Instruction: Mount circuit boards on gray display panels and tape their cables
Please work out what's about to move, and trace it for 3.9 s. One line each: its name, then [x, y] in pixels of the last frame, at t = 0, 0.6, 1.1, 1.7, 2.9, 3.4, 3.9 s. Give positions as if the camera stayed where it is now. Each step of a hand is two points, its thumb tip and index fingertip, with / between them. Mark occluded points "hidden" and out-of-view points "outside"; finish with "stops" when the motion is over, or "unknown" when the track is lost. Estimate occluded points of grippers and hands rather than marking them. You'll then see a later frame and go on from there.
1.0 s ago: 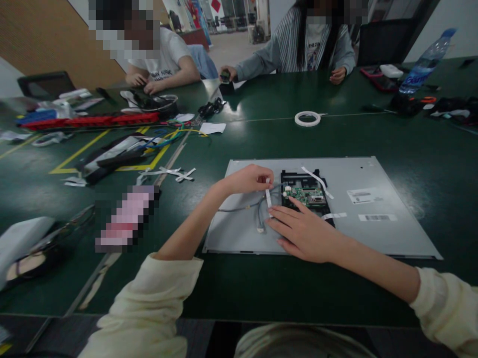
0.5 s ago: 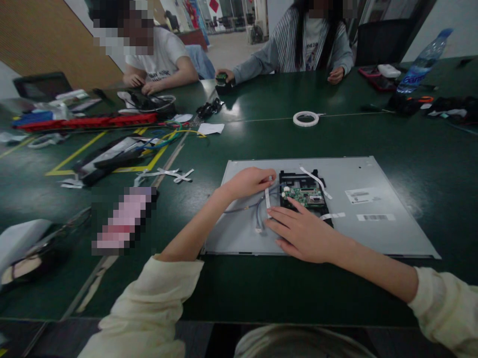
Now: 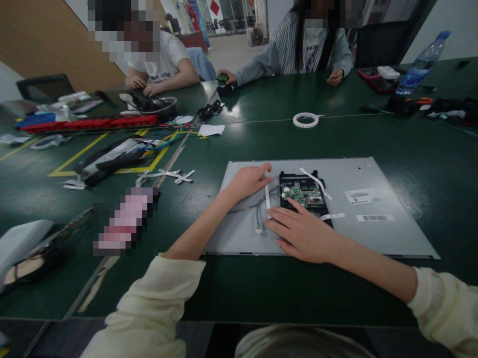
gray display panel: [326, 207] [326, 207] [327, 208] [334, 203] [399, 191] [419, 161] [421, 148]
circuit board in black bracket with cables: [302, 195] [302, 195] [302, 195] [310, 189] [386, 179] [435, 177] [450, 190]
white tape strip: [267, 196] [267, 197] [381, 151] stops
left hand: [270, 179]/[270, 172] [267, 188]/[257, 187] [263, 174]/[255, 180] [267, 167]/[257, 177] [268, 168]/[263, 181] [272, 174]/[265, 185] [273, 178]/[267, 186]
right hand: [278, 244]/[266, 226] [278, 243]/[267, 226] [277, 261]/[262, 238] [277, 238]/[265, 220] [333, 188]/[334, 176] [369, 168]/[374, 162] [392, 162]/[405, 159]

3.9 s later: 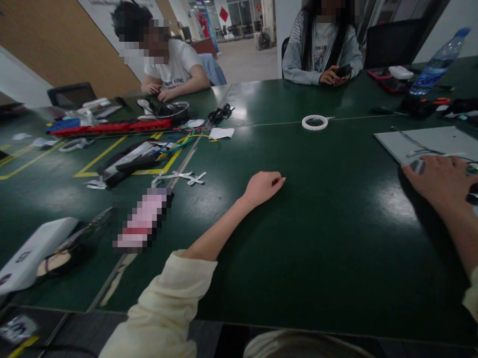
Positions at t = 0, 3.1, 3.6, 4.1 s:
gray display panel: [441, 149] [456, 159] stops
circuit board in black bracket with cables: [473, 194] hidden [403, 166] [343, 202]
left hand: [284, 179]/[277, 188] [285, 180]/[277, 188] [284, 178]/[276, 187] [284, 173]/[286, 166]

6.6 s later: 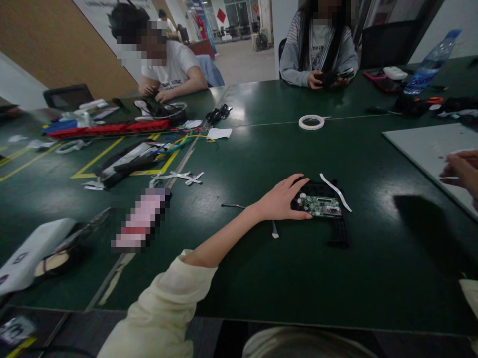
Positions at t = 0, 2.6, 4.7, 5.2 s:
white tape strip: [459, 152] hidden [287, 197] [288, 198]
right hand: [445, 164]/[449, 162] [466, 135]/[459, 122] [417, 170]/[434, 166] unknown

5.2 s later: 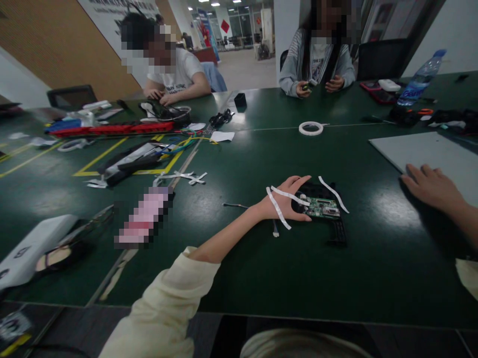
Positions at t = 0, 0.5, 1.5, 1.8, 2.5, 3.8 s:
gray display panel: hidden hidden [376, 200] [352, 207] [331, 205] [330, 204]
circuit board in black bracket with cables: [321, 207] [322, 209] [314, 180] [312, 176] [311, 187] [312, 193]
white tape strip: [290, 195] [289, 195] [274, 171] [272, 168] [281, 182] [284, 187]
white tape strip: [278, 208] [277, 209] [261, 187] [258, 185] [271, 197] [273, 201]
left hand: [309, 222]/[312, 177] [310, 223]/[313, 176] [299, 198]/[297, 143] [299, 195]/[294, 139] [303, 205]/[299, 161] [303, 211]/[302, 167]

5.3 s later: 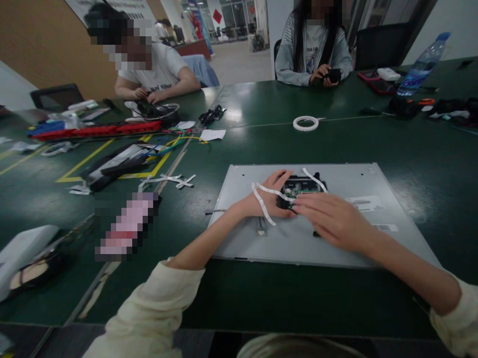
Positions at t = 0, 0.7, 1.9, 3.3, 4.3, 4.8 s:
circuit board in black bracket with cables: [302, 191] [308, 199] [309, 197] [306, 195] stops
white tape strip: [275, 192] [284, 182] [293, 177] [307, 183] [335, 202] [334, 217]
white tape strip: [263, 206] [267, 194] [281, 191] [298, 204] [295, 196] [305, 214]
left hand: [293, 217]/[294, 171] [305, 199]/[310, 159] [312, 182]/[313, 158] [341, 194]/[338, 155] [329, 207]/[324, 218] [328, 220]/[316, 232]
right hand: [313, 224]/[293, 214] [339, 189]/[330, 189] [333, 192]/[326, 192] [330, 194]/[327, 198] [340, 202]/[344, 208] [340, 215]/[345, 221]

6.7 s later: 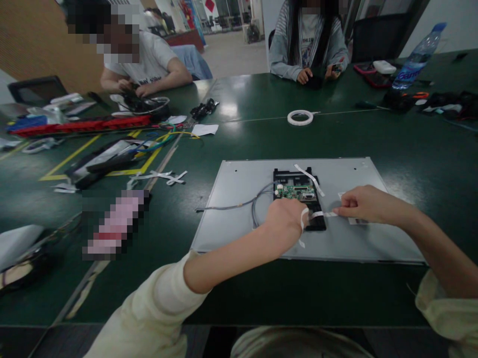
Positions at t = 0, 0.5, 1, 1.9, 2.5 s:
white tape strip: [323, 214] [317, 223] stops
white tape strip: hidden hidden [303, 222] [318, 186] [271, 189]
right hand: [334, 211]/[350, 217] [325, 198]/[317, 192] [312, 221]/[307, 223] [325, 193]/[318, 184] [316, 207]/[302, 190]

